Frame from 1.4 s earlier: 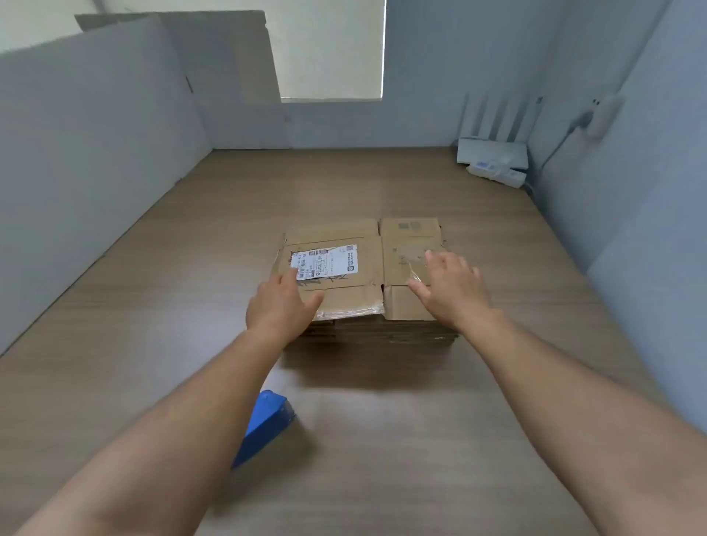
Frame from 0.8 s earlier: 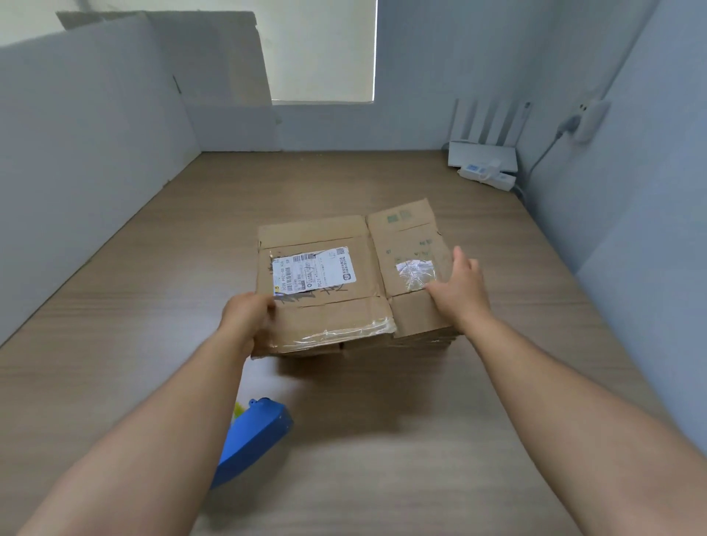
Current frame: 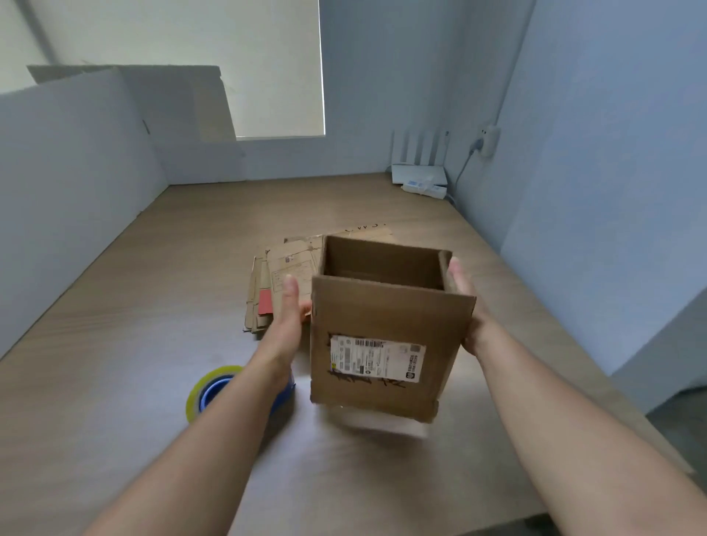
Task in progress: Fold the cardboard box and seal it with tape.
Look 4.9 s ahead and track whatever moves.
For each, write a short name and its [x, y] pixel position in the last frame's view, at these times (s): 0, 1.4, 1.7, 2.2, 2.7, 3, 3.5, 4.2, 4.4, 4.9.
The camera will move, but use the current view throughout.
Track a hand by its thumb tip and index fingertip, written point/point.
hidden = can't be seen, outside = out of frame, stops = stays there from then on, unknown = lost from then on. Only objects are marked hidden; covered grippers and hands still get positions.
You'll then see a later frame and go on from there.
cardboard box with white shipping label: [382, 329] [381, 360] [384, 368] [376, 352] [376, 373] [377, 380] [365, 389] [363, 390] [363, 389] [391, 415]
blue tape dispenser with yellowish tape roll: [223, 392] [223, 392] [223, 392] [223, 392] [223, 392] [223, 392] [223, 392] [237, 374] [250, 323] [350, 366]
left hand: [289, 277]/[322, 288] [334, 331]/[291, 306] [325, 319]/[313, 337] [310, 332]/[317, 337] [315, 340]/[324, 355] [317, 352]/[306, 323] [306, 353]/[301, 343] [255, 371]/[237, 375] [277, 321]/[249, 326] [368, 394]/[350, 366]
right hand: [449, 254]/[438, 262] [425, 300]/[421, 301] [431, 312]/[428, 313] [423, 303]/[419, 294] [417, 316]/[410, 317] [415, 330]/[422, 315] [400, 365]/[395, 339] stops

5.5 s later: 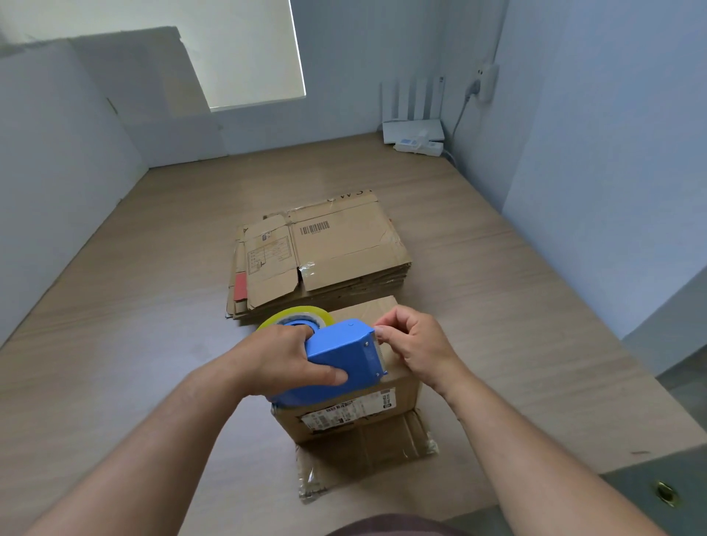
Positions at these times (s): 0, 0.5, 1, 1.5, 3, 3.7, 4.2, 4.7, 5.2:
cardboard box with white shipping label: [359, 400] [359, 400] [359, 400] [359, 400] [332, 381] [329, 377] [329, 376] [344, 374] [335, 361]
blue tape dispenser with yellowish tape roll: [320, 354] [286, 357] [330, 336] [336, 342] [217, 432] [202, 410] stops
left hand: [347, 368]/[326, 353] [334, 330]/[296, 348] [377, 315]/[341, 328] [382, 321]/[348, 334] [235, 400]/[206, 411] [232, 368]/[218, 351] [270, 342]/[273, 364] [312, 404]/[286, 385] [349, 411]/[310, 380]
right hand: [373, 327]/[375, 335] [391, 312]/[391, 323] [420, 310]/[417, 317] [418, 336]/[438, 345] [390, 313]/[403, 337] [390, 317]/[397, 344] [357, 320]/[393, 333] [349, 300]/[384, 295] [317, 370]/[348, 310]

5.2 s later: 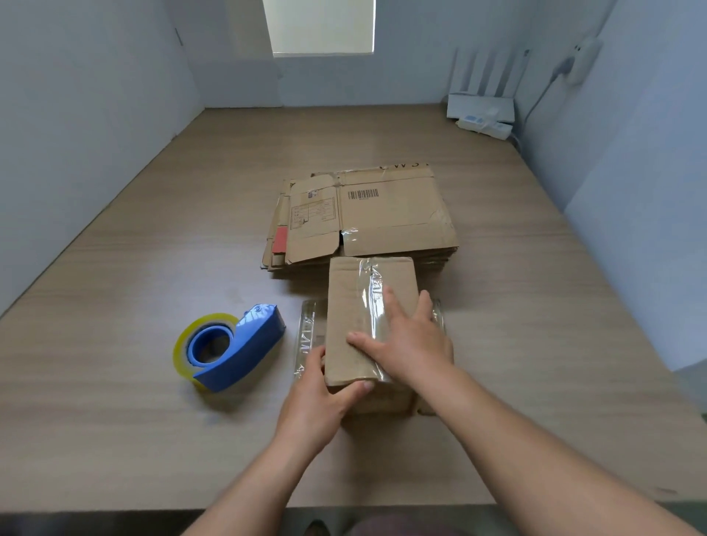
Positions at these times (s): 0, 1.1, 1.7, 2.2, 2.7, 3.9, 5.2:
blue tape dispenser with yellowish tape roll: [229, 349] [233, 335] [300, 338] [304, 345] [218, 366] [256, 372] [223, 380]
left hand: [372, 380]/[338, 342] [256, 338]/[232, 344] [296, 347]/[305, 335] [318, 340]/[317, 340] [253, 350]/[224, 364] [296, 350]/[255, 358] [346, 331]/[329, 321]
right hand: [346, 335]/[386, 282] [372, 338]/[372, 318] [356, 299]/[349, 277] [375, 307]/[381, 313] [454, 340]/[463, 357] [414, 333]/[422, 340] [368, 324]/[427, 322]

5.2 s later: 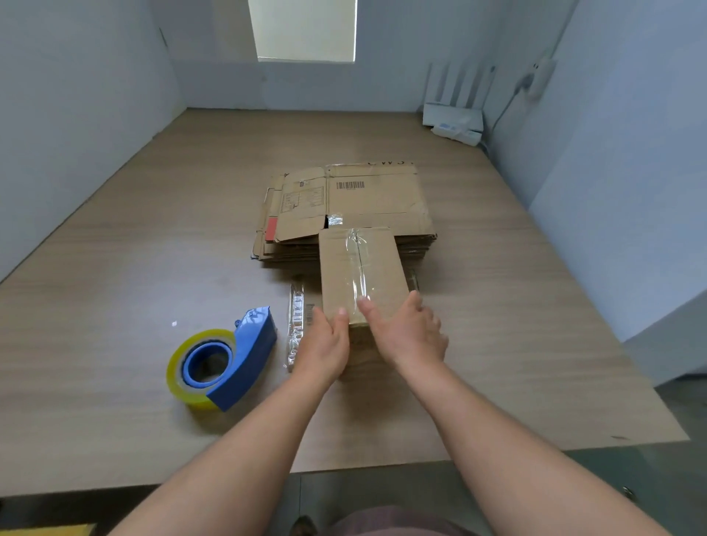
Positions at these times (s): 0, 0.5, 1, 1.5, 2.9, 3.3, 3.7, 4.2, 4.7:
cardboard box with white shipping label: [361, 293] [366, 296] [363, 300] [361, 300] [406, 315] [401, 310] [388, 313] [366, 289] [364, 292]
left hand: [341, 306]/[323, 302] [338, 300]/[313, 280] [338, 333]/[328, 284] [331, 330]/[312, 285] [357, 272]/[325, 249] [355, 308]/[310, 287] [371, 343]/[303, 305] [377, 325]/[336, 291] [309, 314]/[276, 296]
right hand: [362, 299]/[413, 300] [389, 301]/[404, 271] [396, 327]/[385, 290] [390, 327]/[381, 297] [486, 299]/[459, 284] [474, 283]/[468, 257] [419, 287]/[421, 273] [358, 301]/[402, 260] [378, 329]/[377, 279]

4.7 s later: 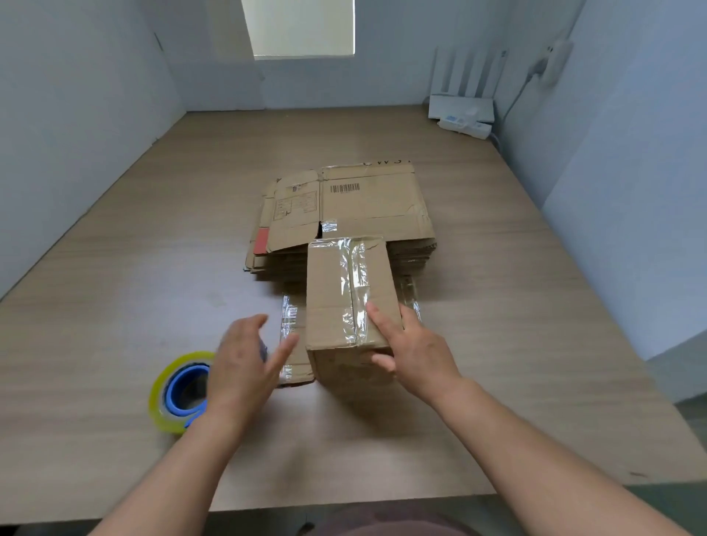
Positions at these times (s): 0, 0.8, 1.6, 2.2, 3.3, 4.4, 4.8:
cardboard box with white shipping label: [351, 315] [344, 313] [344, 313] [344, 313] [331, 320] [347, 309] [352, 318]
blue tape dispenser with yellowish tape roll: [191, 389] [254, 333] [257, 351] [225, 356] [244, 372] [192, 379] [192, 379]
left hand: [293, 338]/[262, 317] [254, 363]/[253, 340] [271, 340]/[265, 343] [272, 335]/[237, 346] [290, 342]/[252, 349] [333, 320]/[302, 305] [341, 328]/[308, 290]
right hand: [369, 353]/[368, 299] [338, 296]/[334, 271] [357, 311]/[361, 326] [421, 329]/[423, 342] [390, 317]/[401, 328] [352, 321]/[411, 314] [368, 336]/[392, 288]

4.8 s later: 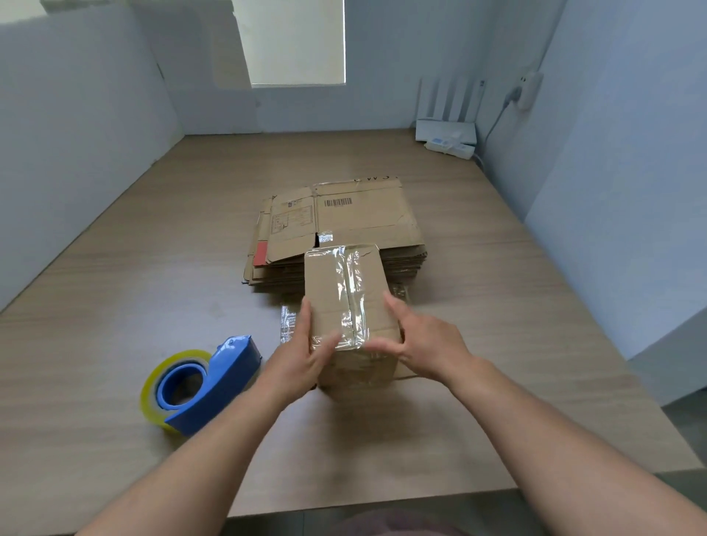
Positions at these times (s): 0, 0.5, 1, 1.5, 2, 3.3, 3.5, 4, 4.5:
cardboard box with white shipping label: [349, 315] [345, 315] [337, 312] [333, 313] [330, 310] [339, 325] [336, 325] [330, 319] [351, 319]
left hand: [338, 329]/[306, 296] [312, 351]/[300, 309] [303, 344]/[294, 344] [299, 348]/[299, 321] [315, 347]/[298, 337] [285, 290]/[294, 301] [299, 327]/[279, 271] [324, 305]/[305, 307] [306, 367]/[311, 299]
right hand: [364, 337]/[385, 293] [395, 346]/[382, 313] [385, 343]/[375, 321] [378, 345]/[380, 330] [365, 341]/[377, 325] [416, 281]/[395, 300] [403, 320]/[413, 268] [399, 317]/[400, 289] [375, 277]/[386, 222]

